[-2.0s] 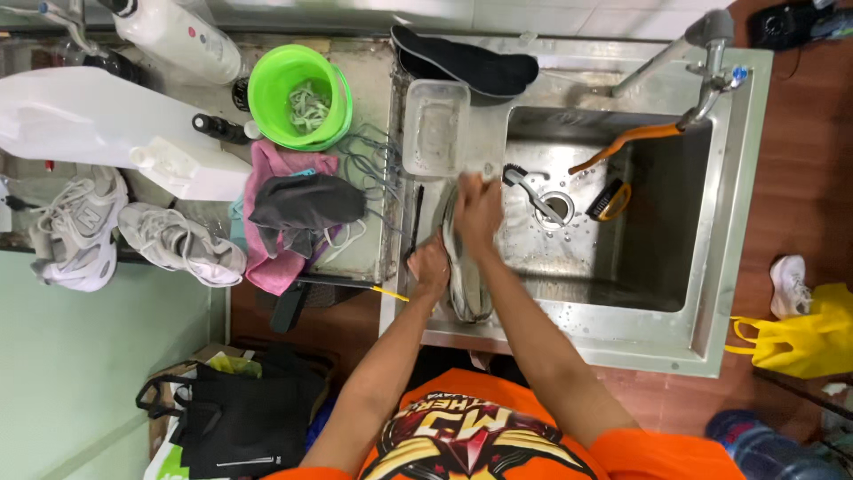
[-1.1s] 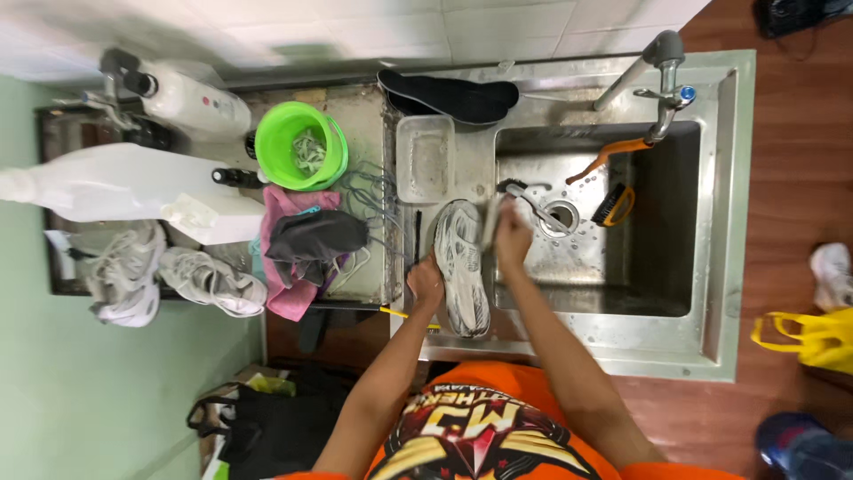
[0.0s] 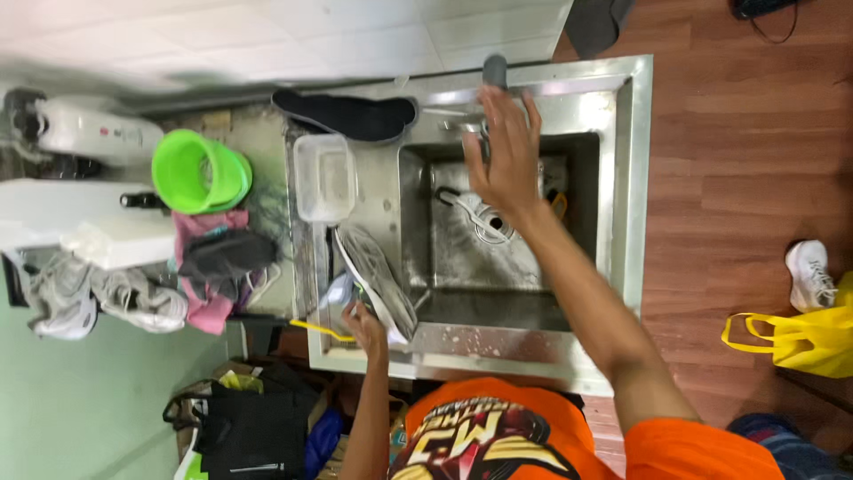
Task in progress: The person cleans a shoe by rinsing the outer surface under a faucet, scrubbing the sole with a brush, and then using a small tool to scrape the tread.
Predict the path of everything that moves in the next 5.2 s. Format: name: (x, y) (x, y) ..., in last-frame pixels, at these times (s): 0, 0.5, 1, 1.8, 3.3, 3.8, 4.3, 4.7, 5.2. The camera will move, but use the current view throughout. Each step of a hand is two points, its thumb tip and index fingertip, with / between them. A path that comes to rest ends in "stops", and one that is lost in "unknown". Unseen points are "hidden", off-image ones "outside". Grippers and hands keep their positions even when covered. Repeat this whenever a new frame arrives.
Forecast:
sneaker with black and white sole: (375, 281) (371, 287) (363, 304) (358, 303) (448, 260) (456, 275) (453, 264) (452, 237) (453, 230)
orange rubber hose: (496, 175) (496, 175) (496, 175) (474, 201) (565, 235) (565, 223) (567, 232) (550, 236) (530, 234)
left hand: (356, 301)/(354, 302) (349, 301)/(358, 302) (342, 314)/(341, 316) (341, 303)/(351, 310) (462, 257)/(437, 273) (469, 274)/(447, 277) (459, 258)/(437, 267) (464, 248)/(441, 262) (460, 234)/(437, 251)
right hand: (466, 132)/(479, 93) (559, 185)/(527, 164) (493, 178)/(487, 179) (467, 217)/(463, 218) (507, 256)/(507, 248) (519, 243)/(518, 234) (516, 252)/(514, 243) (503, 267)/(499, 257) (496, 273)/(491, 265)

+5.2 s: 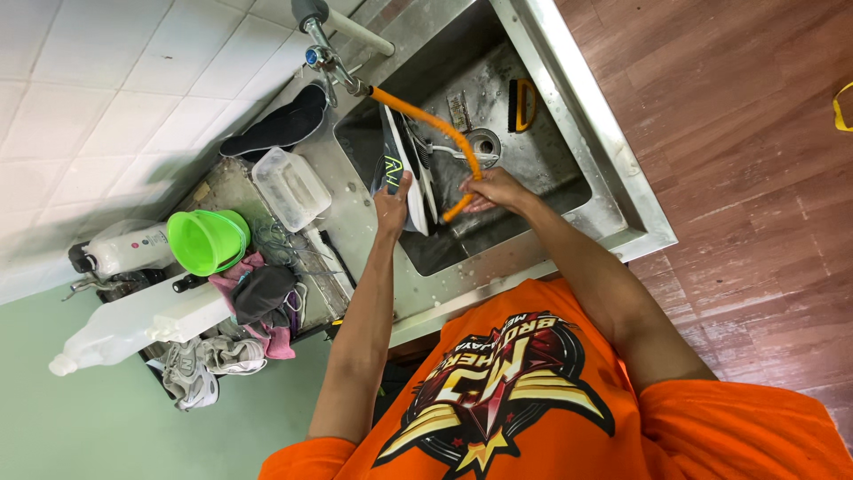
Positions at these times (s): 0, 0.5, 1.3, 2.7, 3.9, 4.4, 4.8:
sneaker with black and white sole: (404, 171) (405, 177) (421, 200) (388, 251) (369, 243) (379, 253) (383, 245)
metal faucet with blue knob: (324, 52) (324, 52) (324, 52) hidden (304, 88) stops
orange rubber hose: (450, 132) (432, 116) (429, 111) (416, 114) stops
small thin metal pick: (341, 79) (341, 79) (341, 79) (341, 79) (341, 79) (339, 85) (321, 124)
yellow toothbrush: (336, 323) (336, 323) (336, 323) (336, 323) (386, 310) (376, 314) (369, 317)
left hand: (410, 171)/(402, 198) (385, 182)/(396, 182) (408, 224)/(410, 210) (372, 264)/(382, 256) (338, 245)/(356, 247) (349, 260)/(368, 257) (363, 257)/(382, 257)
right hand: (466, 188)/(461, 184) (477, 154)/(481, 132) (458, 171)/(429, 184) unknown

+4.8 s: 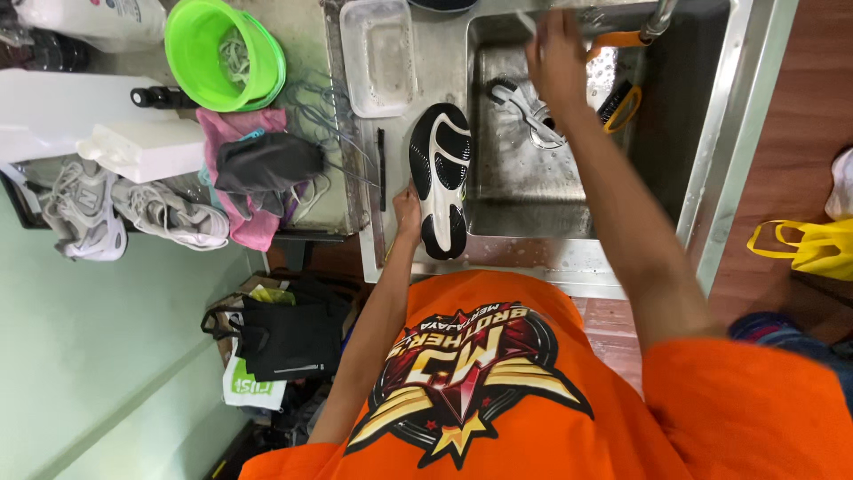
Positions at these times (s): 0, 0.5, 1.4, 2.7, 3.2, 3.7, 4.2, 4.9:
sneaker with black and white sole: (441, 180) (447, 183) (449, 185) (450, 185) (450, 184) (451, 185) (450, 189) (448, 202)
small thin metal pick: (525, 23) (488, 251) (476, 252) (475, 243) (495, 224) (474, 237) (469, 249) (469, 254)
left hand: (415, 182)/(430, 191) (418, 174)/(425, 205) (418, 175)/(427, 201) (419, 178)/(430, 198) (420, 177)/(431, 198) (420, 178)/(432, 199) (419, 180)/(429, 205) (419, 184)/(423, 213)
right hand: (534, 40)/(541, 33) (497, 248)/(491, 244) (494, 241)/(484, 243) (492, 232)/(482, 232) (504, 221)/(495, 220) (494, 225)/(485, 225) (489, 237)/(478, 237) (478, 242)/(474, 236)

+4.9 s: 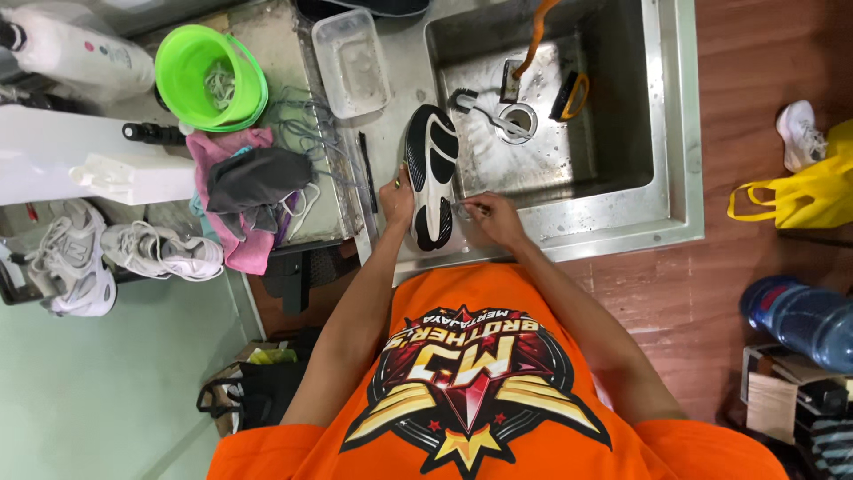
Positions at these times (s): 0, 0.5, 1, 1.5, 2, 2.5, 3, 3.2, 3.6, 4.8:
small thin metal pick: (460, 204) (464, 218) (470, 216) (461, 221) (460, 224) (469, 212) (464, 212) (466, 209) (470, 200) (472, 176)
left hand: (401, 164)/(410, 191) (400, 165)/(408, 184) (398, 167)/(406, 180) (400, 166)/(402, 175) (403, 172)/(405, 180) (407, 168)/(410, 178) (405, 168)/(410, 179) (407, 168)/(414, 179) (406, 164)/(420, 185) (405, 166)/(419, 190)
right hand: (468, 205)/(462, 200) (465, 218)/(461, 212) (472, 213)/(468, 208) (464, 220)/(457, 217) (464, 221)/(459, 218) (473, 218)/(467, 214) (471, 217)/(463, 214) (475, 212)/(468, 210) (479, 196)/(474, 196) (471, 181)/(470, 183)

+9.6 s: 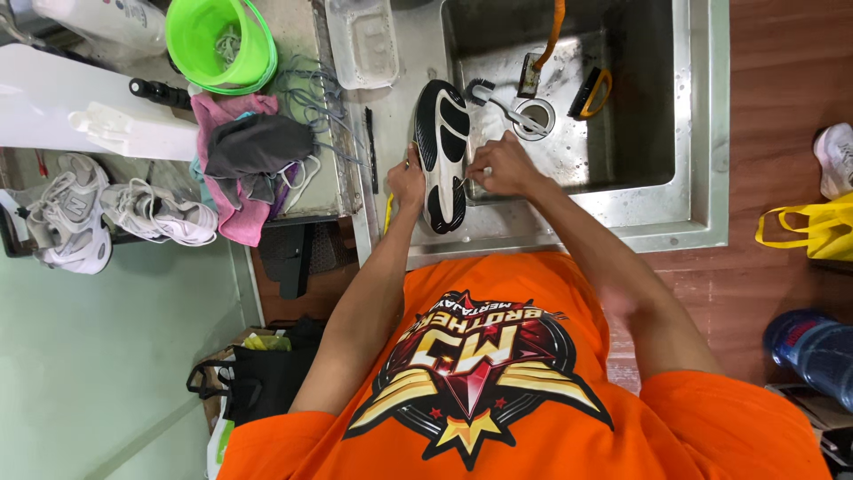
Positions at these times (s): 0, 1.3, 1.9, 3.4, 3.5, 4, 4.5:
small thin metal pick: (468, 177) (463, 183) (465, 179) (482, 165) (486, 172) (479, 178) (475, 188)

